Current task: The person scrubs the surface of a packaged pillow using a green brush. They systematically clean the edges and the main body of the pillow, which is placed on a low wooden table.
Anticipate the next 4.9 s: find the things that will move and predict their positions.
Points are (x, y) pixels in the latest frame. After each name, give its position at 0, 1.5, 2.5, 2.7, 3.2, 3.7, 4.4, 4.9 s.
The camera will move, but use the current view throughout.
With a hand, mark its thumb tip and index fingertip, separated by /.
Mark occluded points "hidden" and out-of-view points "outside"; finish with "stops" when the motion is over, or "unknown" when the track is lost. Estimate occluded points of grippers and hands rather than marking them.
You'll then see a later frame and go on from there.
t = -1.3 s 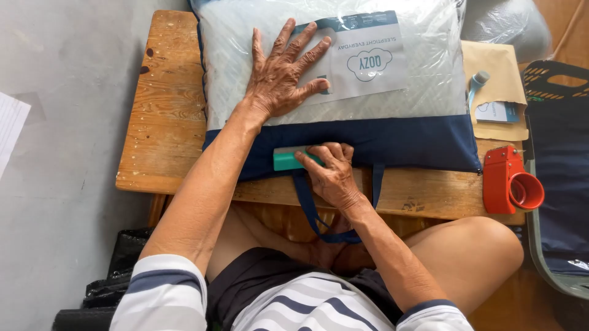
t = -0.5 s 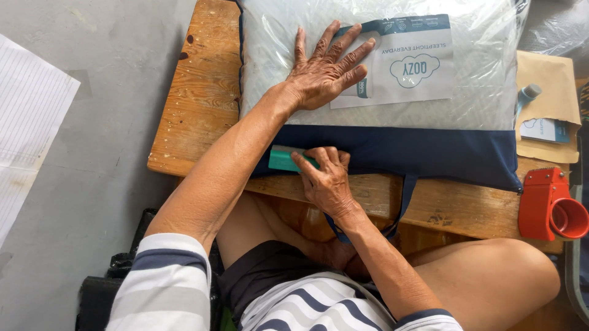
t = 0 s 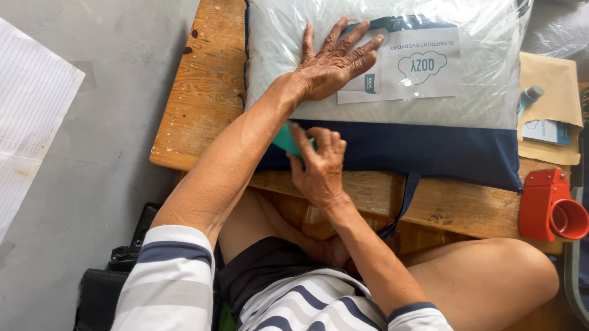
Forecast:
green scrub brush: (293, 141) (290, 130) (225, 116) (239, 123) (279, 127) (218, 147) (237, 125) (245, 118)
left hand: (375, 63)/(381, 36) (307, 141)/(287, 113) (220, 115)/(206, 101) (238, 119)/(230, 111) (293, 133)/(266, 110) (232, 149)/(199, 137) (245, 129)/(219, 112) (247, 122)/(228, 102)
right hand: (291, 149)/(294, 123) (311, 88)/(323, 48) (304, 99)/(315, 62) (303, 103)/(313, 66) (305, 99)/(316, 62) (305, 101)/(315, 63) (307, 99)/(313, 64) (310, 98)/(316, 63)

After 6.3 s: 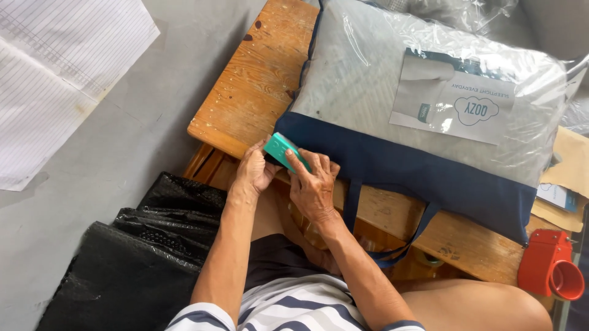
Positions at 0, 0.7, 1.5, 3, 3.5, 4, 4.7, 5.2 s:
green scrub brush: (287, 154) (287, 154) (286, 120) (288, 130) (310, 122) (286, 132) (325, 134) (287, 137)
left hand: (272, 136)/(276, 139) (276, 144)/(272, 150) (281, 101)/(292, 114) (296, 106)/(291, 111) (297, 105)/(293, 110) (296, 108)/(291, 112) (291, 120)/(291, 129) (292, 121)/(290, 126)
right hand: (292, 169)/(287, 154) (296, 173)/(290, 150) (291, 140)/(286, 122) (298, 144)/(286, 129) (316, 150)/(317, 118) (295, 161)/(290, 131) (329, 158)/(334, 124) (293, 160)/(292, 118)

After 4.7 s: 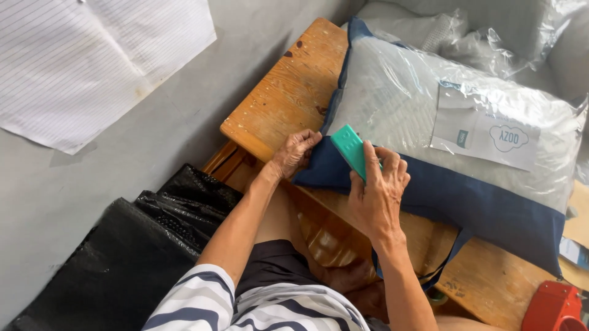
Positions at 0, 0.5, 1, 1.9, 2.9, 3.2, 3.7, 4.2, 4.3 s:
green scrub brush: (354, 152) (318, 149) (283, 227) (302, 177) (333, 193) (375, 176) (464, 182) (377, 199) (401, 196)
pillow in clear and navy carry bag: (451, 143) (447, 140) (439, 143) (447, 143) (444, 142) (453, 144) stops
left hand: (320, 135)/(318, 143) (322, 136)/(319, 140) (315, 131)/(307, 143) (316, 134)/(312, 145) (332, 134)/(318, 141) (360, 121)/(362, 87) (402, 133)/(403, 114) (411, 132)/(422, 110) (420, 130)/(425, 112)
right hand: (354, 174)/(365, 143) (320, 171)/(327, 132) (287, 244)/(281, 215) (302, 197)/(307, 169) (348, 201)/(336, 184) (362, 190)/(402, 177) (445, 189)/(492, 179) (397, 212)/(381, 191) (417, 212)/(415, 188)

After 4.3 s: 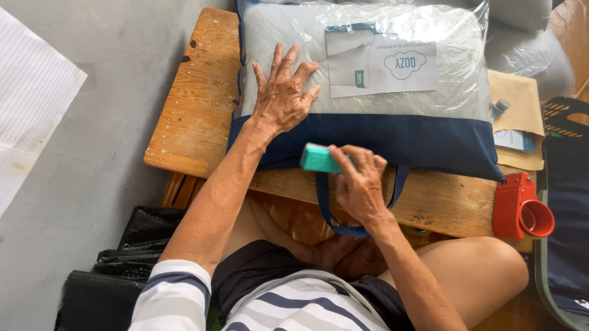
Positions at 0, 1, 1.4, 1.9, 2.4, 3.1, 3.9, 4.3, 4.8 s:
green scrub brush: (325, 159) (394, 117) (423, 151) (442, 123) (473, 167) (468, 168) (466, 181) (490, 193) (492, 175)
left hand: (319, 88)/(318, 68) (368, 92)/(358, 42) (370, 92)/(365, 46) (372, 95)/(365, 49) (366, 95)/(361, 49) (361, 103)/(368, 55) (342, 115)/(360, 51) (343, 112)/(359, 49) (346, 124)/(359, 59)
right hand: (347, 168)/(333, 147) (369, 124)/(428, 107) (405, 152)/(448, 137) (418, 127)/(463, 105) (466, 163)/(507, 158) (457, 171)/(487, 152) (474, 187)/(473, 169) (487, 195)/(523, 182) (471, 183)/(526, 165)

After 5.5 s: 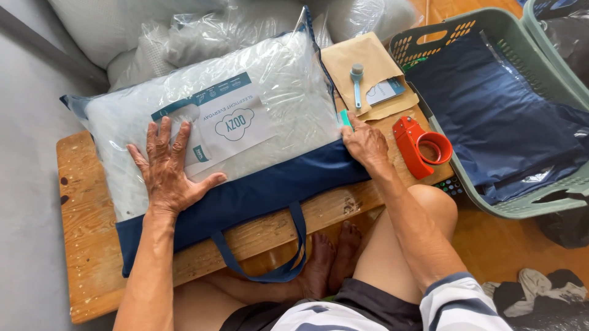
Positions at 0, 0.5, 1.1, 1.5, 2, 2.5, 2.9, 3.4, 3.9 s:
green scrub brush: (347, 122) (227, 166) (341, 107) (325, 99) (199, 233) (262, 112) (225, 274) (239, 113) (191, 240)
pillow in clear and navy carry bag: (224, 143) (221, 145) (221, 143) (217, 145) (211, 165) (197, 173) (194, 165) (190, 181) (190, 173)
left hand: (224, 178)/(188, 125) (228, 174)/(190, 124) (214, 169)/(172, 126) (182, 193)/(125, 170) (163, 241)/(127, 240) (182, 239)/(180, 243) (162, 270)/(186, 235) (160, 261)/(176, 241) (150, 274)/(184, 232)
right hand: (348, 126)/(348, 111) (234, 186)/(213, 161) (336, 116)/(346, 95) (325, 113)/(337, 87) (213, 244)/(200, 218) (265, 128)/(269, 104) (241, 282)/(223, 264) (248, 128)/(242, 100) (211, 249)/(180, 235)

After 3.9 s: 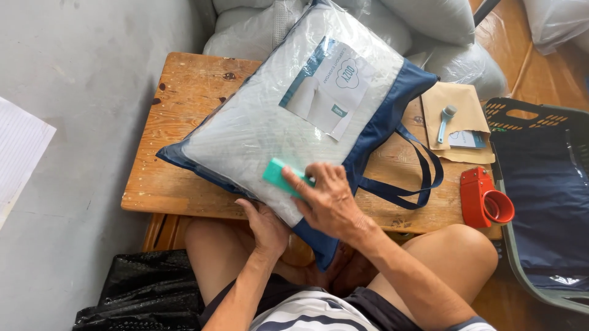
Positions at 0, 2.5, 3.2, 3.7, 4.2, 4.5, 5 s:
green scrub brush: (285, 178) (234, 161) (213, 136) (218, 97) (195, 142) (249, 70) (213, 125)
left hand: (238, 191)/(264, 173) (292, 206)/(291, 194) (311, 209)/(284, 182) (311, 211)/(287, 186) (310, 209)/(294, 192) (312, 211)/(287, 187) (312, 211)/(291, 186)
right hand: (295, 195)/(282, 170) (253, 171)/(236, 157) (230, 143)/(214, 132) (229, 103)/(221, 94) (190, 139)/(205, 138) (249, 87)/(255, 75) (225, 144)/(213, 115)

